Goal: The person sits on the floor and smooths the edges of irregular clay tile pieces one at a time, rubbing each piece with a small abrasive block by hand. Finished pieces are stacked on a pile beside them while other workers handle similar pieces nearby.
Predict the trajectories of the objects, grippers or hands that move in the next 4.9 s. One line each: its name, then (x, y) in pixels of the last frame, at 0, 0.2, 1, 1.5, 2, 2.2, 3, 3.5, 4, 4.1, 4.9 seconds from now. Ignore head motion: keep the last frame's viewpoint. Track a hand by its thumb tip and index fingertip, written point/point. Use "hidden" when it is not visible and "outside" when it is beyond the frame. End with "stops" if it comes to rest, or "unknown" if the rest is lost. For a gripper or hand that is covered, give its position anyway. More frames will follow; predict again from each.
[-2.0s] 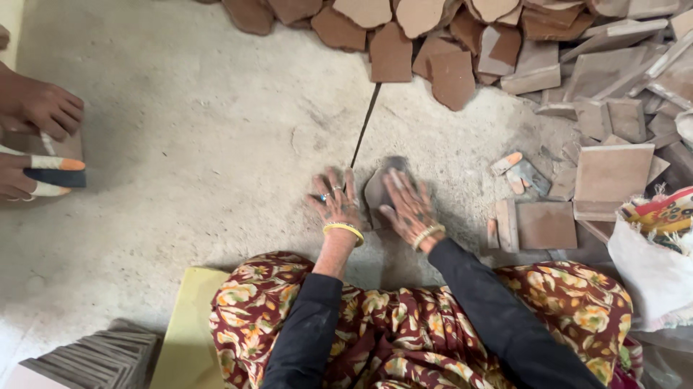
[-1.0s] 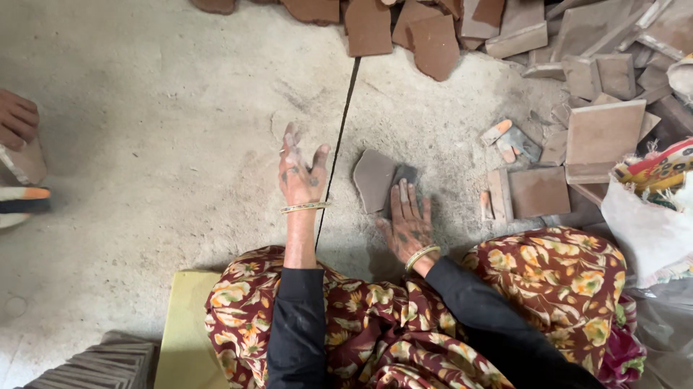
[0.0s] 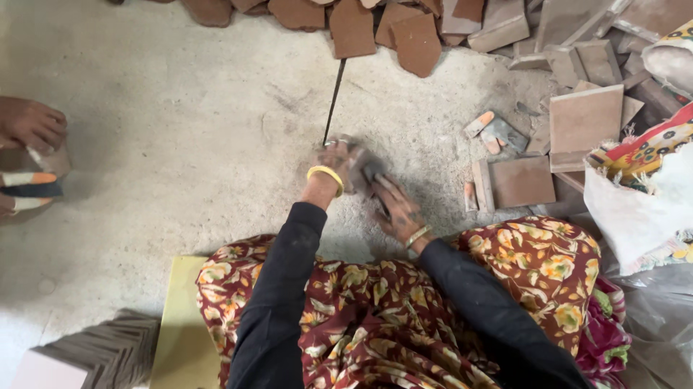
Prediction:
grey-pink pointed clay tile: (363, 169) (358, 170) (364, 170) (364, 170) (364, 170) (364, 170) (364, 170) (364, 170) (364, 170) (364, 170) (382, 184)
small black and white abrasive pad: (371, 173) (356, 178) (344, 170) (350, 147) (375, 162) (383, 145) (360, 173) (350, 182) (345, 179) (346, 150) (415, 157)
left hand: (348, 188)/(346, 143) (354, 198)/(327, 157) (352, 205)/(336, 193) (351, 208)/(343, 198) (345, 202)/(334, 192) (352, 199)/(344, 196) (276, 161)/(272, 157) (289, 161)/(281, 154) (303, 165)/(293, 157) (306, 168)/(296, 159) (364, 202)/(360, 203)
right hand: (369, 215)/(374, 186) (363, 211)/(359, 183) (350, 209)/(350, 173) (352, 196)/(354, 166) (363, 196)/(377, 164) (366, 189)/(382, 161) (350, 212)/(359, 172) (350, 221)/(349, 184) (350, 220)/(341, 181) (345, 188)/(342, 152) (380, 191)/(388, 172)

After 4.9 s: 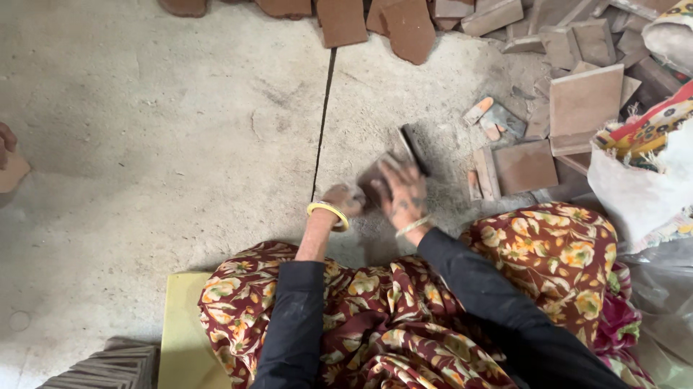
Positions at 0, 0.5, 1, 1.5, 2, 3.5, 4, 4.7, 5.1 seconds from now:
grey-pink pointed clay tile: (381, 178) (382, 184) (371, 183) (329, 167) (325, 187) (21, 378) (40, 370) outside outside
small black and white abrasive pad: (410, 150) (410, 150) (410, 150) (411, 148) (412, 151) (403, 140) stops
left hand: (359, 197)/(354, 197) (355, 187)/(344, 188) (359, 193)/(349, 188) (311, 177)/(309, 165) (307, 184)/(309, 169) (21, 314)/(19, 295) (95, 354)/(49, 325) outside (122, 368)/(17, 324)
right hand: (377, 184)/(383, 165) (390, 188)/(401, 164) (395, 176)/(397, 161) (409, 167)/(425, 140) (408, 161)/(423, 136) (411, 144)/(420, 142) (409, 145)/(419, 141) stops

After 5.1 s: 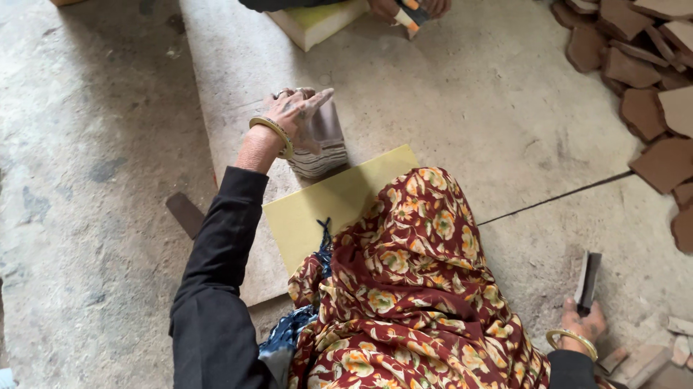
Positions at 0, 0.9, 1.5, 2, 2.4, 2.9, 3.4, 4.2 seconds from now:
small black and white abrasive pad: (588, 281) (582, 283) (581, 282) (570, 280) (527, 264) (520, 230) (488, 170) (502, 174)
left hand: (318, 159)/(332, 88) (307, 161)/(325, 85) (310, 171)/(316, 82) (352, 133)/(359, 130) (505, 237)/(519, 218) (506, 235)/(502, 222) (494, 169)/(487, 166) (509, 175)/(504, 171)
right hand: (568, 292)/(578, 301) (561, 296)/(569, 304) (560, 296)/(569, 304) (569, 287)/(571, 291) (529, 278)/(535, 279) (538, 285)/(533, 278) (609, 216)/(637, 216) (544, 295)/(550, 294)

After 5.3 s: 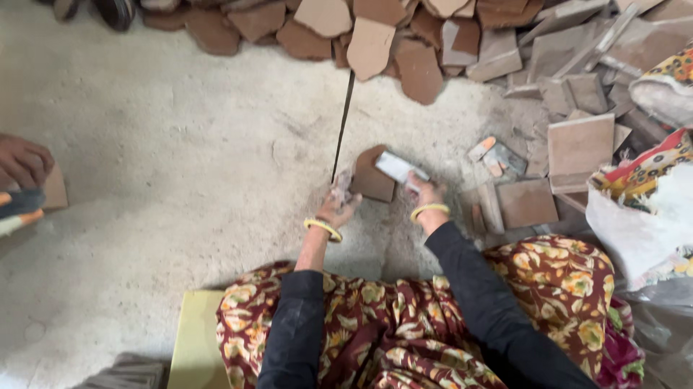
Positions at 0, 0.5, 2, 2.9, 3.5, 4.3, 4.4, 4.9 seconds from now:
small black and white abrasive pad: (401, 171) (384, 201) (393, 219) (374, 203) (382, 200) (369, 204) (366, 186) (365, 189)
left hand: (361, 194)/(349, 173) (358, 209)/(349, 177) (375, 223)/(376, 207) (350, 229)/(343, 189) (364, 225)/(354, 187) (363, 224)/(333, 179) (363, 227)/(333, 182) (358, 228)/(332, 177)
right hand: (411, 167)/(422, 169) (390, 202)/(394, 204) (402, 221)/(399, 219) (370, 231)/(372, 205) (381, 223)/(378, 200) (376, 224)/(366, 202) (380, 225)/(366, 206) (371, 212)/(361, 191)

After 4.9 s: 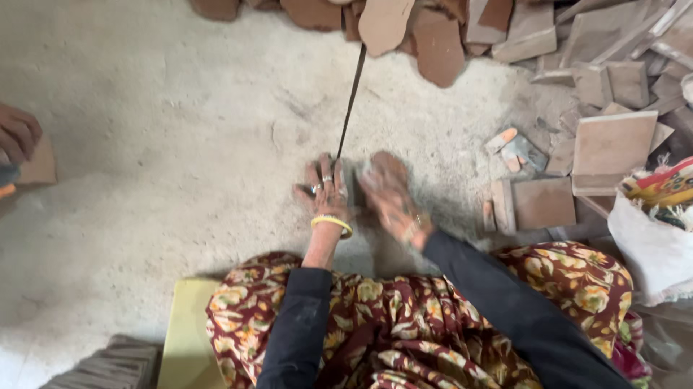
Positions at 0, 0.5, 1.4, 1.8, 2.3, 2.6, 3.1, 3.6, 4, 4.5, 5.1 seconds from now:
small black and white abrasive pad: (371, 173) (398, 181) (389, 163) (372, 177) (371, 171) (369, 180) (391, 163) (370, 187) (371, 165) (365, 182) (373, 167)
left hand: (362, 213)/(337, 158) (370, 216)/(359, 169) (368, 215)/(354, 164) (366, 215)/(336, 158) (365, 219)/(336, 162) (365, 216)/(334, 161) (369, 215)/(339, 158) (349, 197)/(319, 150) (361, 212)/(330, 153) (366, 216)/(336, 156) (353, 202)/(337, 149)
right hand: (376, 198)/(366, 176) (396, 200)/(393, 174) (402, 214)/(386, 187) (392, 200)/(372, 177) (387, 202)/(369, 181) (388, 207)/(370, 189) (402, 213)/(388, 186) (384, 206)/(368, 189) (380, 198)/(367, 179) (384, 197)/(366, 177) (377, 192)/(378, 166)

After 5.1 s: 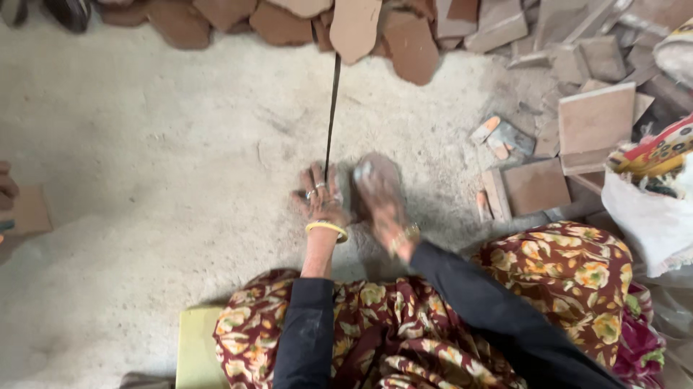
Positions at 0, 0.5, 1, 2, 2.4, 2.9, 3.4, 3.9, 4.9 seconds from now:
brown pointed clay tile: (377, 185) (377, 185) (377, 185) (377, 185) (377, 185) (377, 185) (377, 185) (377, 185) (369, 170)
small black and white abrasive pad: (364, 171) (385, 163) (385, 187) (358, 176) (370, 172) (372, 183) (369, 146) (369, 158) (378, 221)
left hand: (350, 208)/(326, 157) (364, 214)/(331, 163) (366, 216)/(334, 161) (282, 158)/(264, 146) (297, 161)/(294, 153) (355, 191)/(355, 179) (362, 206)/(356, 203) (363, 203)/(364, 198) (355, 174)/(331, 163)
right hand: (371, 195)/(369, 170) (393, 197)/(385, 173) (393, 210)/(386, 181) (380, 197)/(360, 179) (377, 197)/(363, 176) (393, 202)/(378, 181) (385, 187)/(372, 164) (387, 189)/(364, 166) (396, 239)/(384, 220)

